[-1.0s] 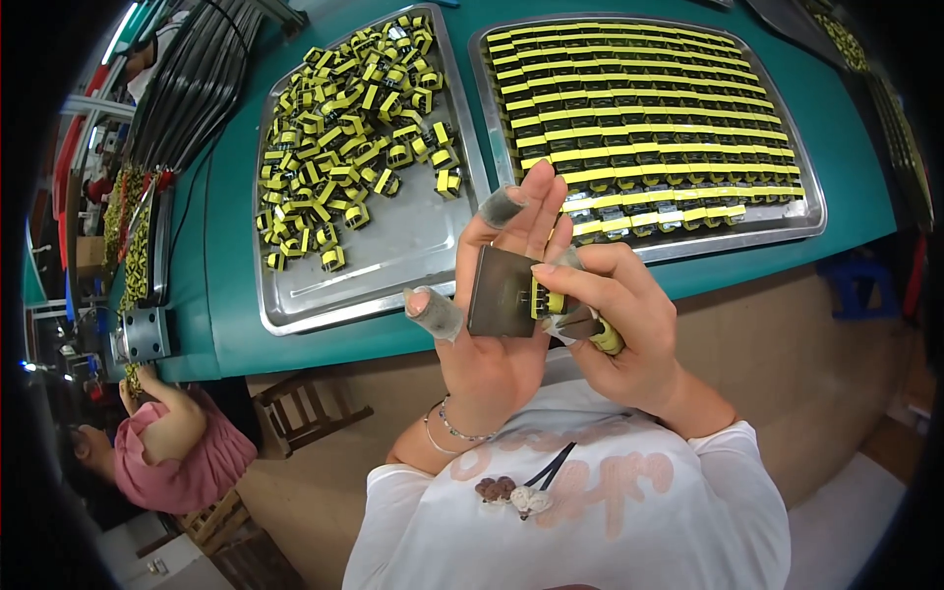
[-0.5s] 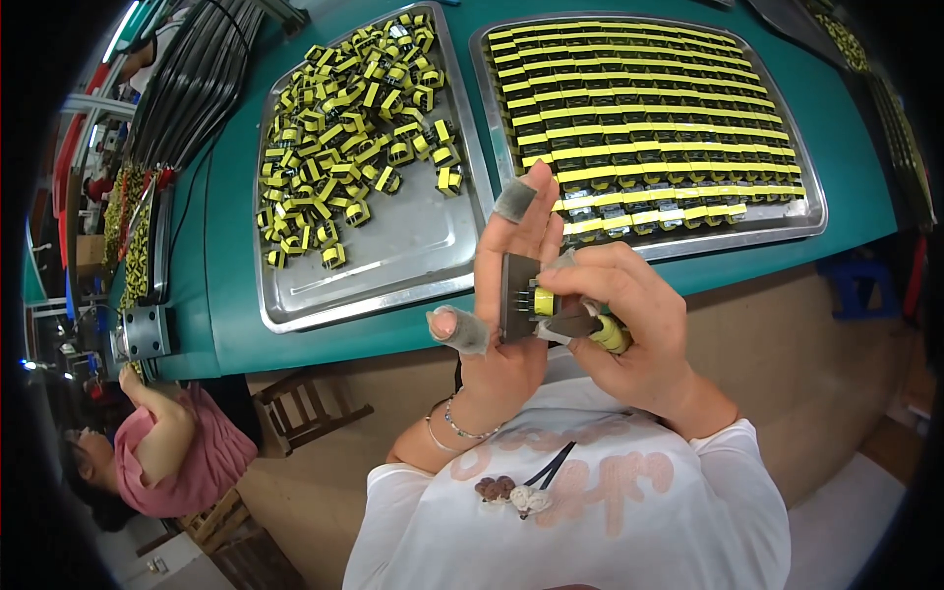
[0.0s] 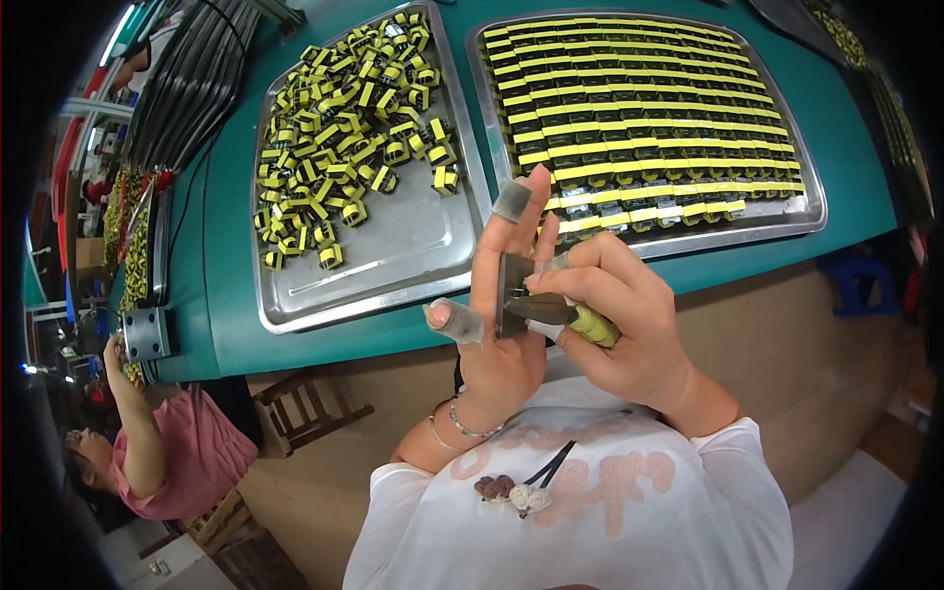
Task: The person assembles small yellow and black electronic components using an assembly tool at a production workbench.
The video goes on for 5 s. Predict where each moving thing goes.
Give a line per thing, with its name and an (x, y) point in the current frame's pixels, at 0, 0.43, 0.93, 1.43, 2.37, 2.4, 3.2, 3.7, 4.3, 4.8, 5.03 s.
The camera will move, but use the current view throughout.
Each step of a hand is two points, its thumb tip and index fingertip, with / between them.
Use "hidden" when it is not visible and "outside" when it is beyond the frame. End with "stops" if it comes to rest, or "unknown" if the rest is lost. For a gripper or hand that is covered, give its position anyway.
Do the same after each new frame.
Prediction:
dark square metal plate: (512, 292) (503, 291) (497, 297) (493, 298) (499, 294) (499, 296) (467, 286) (468, 287) (469, 291) (469, 296) (471, 300)
yellow and black electronic component: hidden hidden hidden hidden (528, 310) (528, 311) (534, 292) (534, 289) (538, 291) (547, 297) (548, 300)
yellow-handled metal tool: (572, 316) (560, 313) (550, 317) (555, 315) (572, 323) (572, 325) (582, 304) (578, 309) (580, 310) (595, 316) (595, 317)
left hand: (413, 309)/(514, 180) (399, 337)/(521, 199) (410, 337)/(516, 208) (413, 336)/(505, 208) (458, 328)/(531, 252) (462, 335)/(524, 252) (371, 277)/(460, 219) (372, 271)/(475, 196) unknown
right hand: (572, 326)/(541, 284) (553, 324)/(535, 287) (556, 327)/(525, 290) (551, 326)/(520, 280) (566, 326)/(534, 292) (566, 327)/(534, 293) (535, 313)/(545, 283) (544, 308)/(540, 273) (551, 315)/(541, 277) (565, 318)/(541, 276) (567, 321)/(541, 277)

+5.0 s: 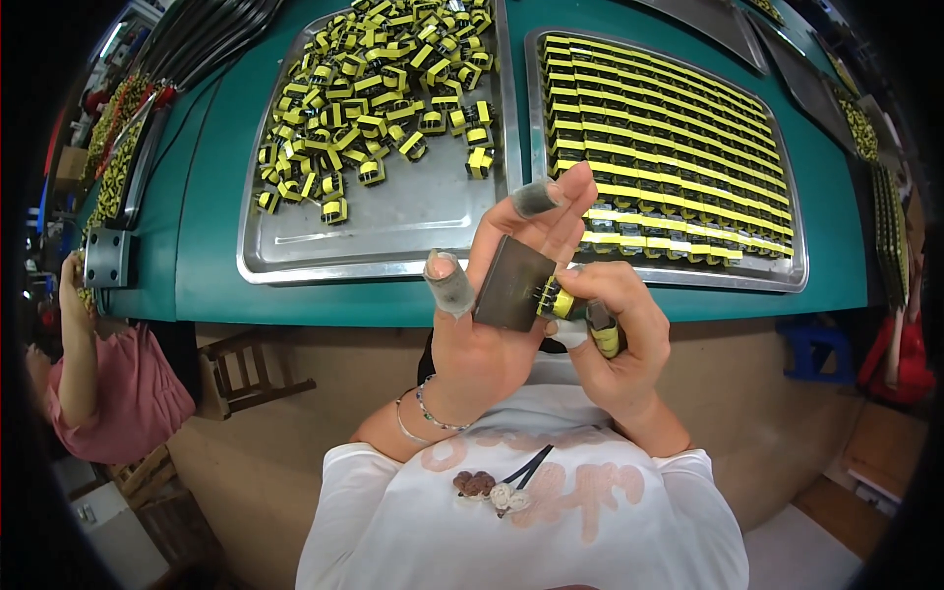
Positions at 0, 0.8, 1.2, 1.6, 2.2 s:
dark square metal plate: (512, 285) (532, 289) stops
yellow-handled metal tool: (603, 327) (596, 322) (590, 314) (587, 320) (573, 317)
left hand: (405, 257)/(551, 184) (443, 273)/(570, 185) unknown

